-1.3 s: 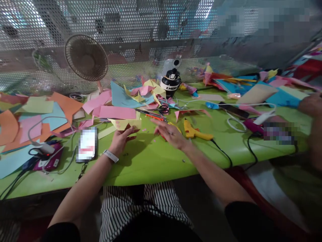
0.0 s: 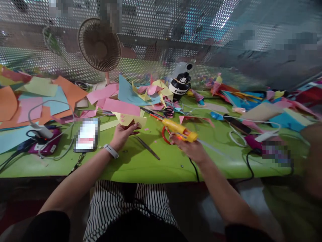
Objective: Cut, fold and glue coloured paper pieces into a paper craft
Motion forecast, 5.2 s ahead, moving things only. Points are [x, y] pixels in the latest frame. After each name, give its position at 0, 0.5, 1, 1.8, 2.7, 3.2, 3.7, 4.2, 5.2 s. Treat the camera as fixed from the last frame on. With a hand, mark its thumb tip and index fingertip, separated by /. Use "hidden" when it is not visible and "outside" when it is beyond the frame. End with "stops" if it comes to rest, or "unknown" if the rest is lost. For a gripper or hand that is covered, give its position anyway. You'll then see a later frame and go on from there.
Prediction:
yellow hot glue gun: [180, 130] [157, 129] [158, 129] [159, 129] [184, 137] stops
metal tweezers: [148, 148] [148, 148] [148, 148] [148, 148] [148, 148] [148, 148] [158, 139] [144, 142] [153, 132]
left hand: [140, 125]/[138, 123] [140, 126]/[139, 124] [141, 126]/[139, 124] [140, 125]/[138, 123] [137, 121]/[135, 119] [136, 120]/[134, 119] stops
right hand: [171, 137]/[171, 134] [151, 136]/[154, 137] unknown

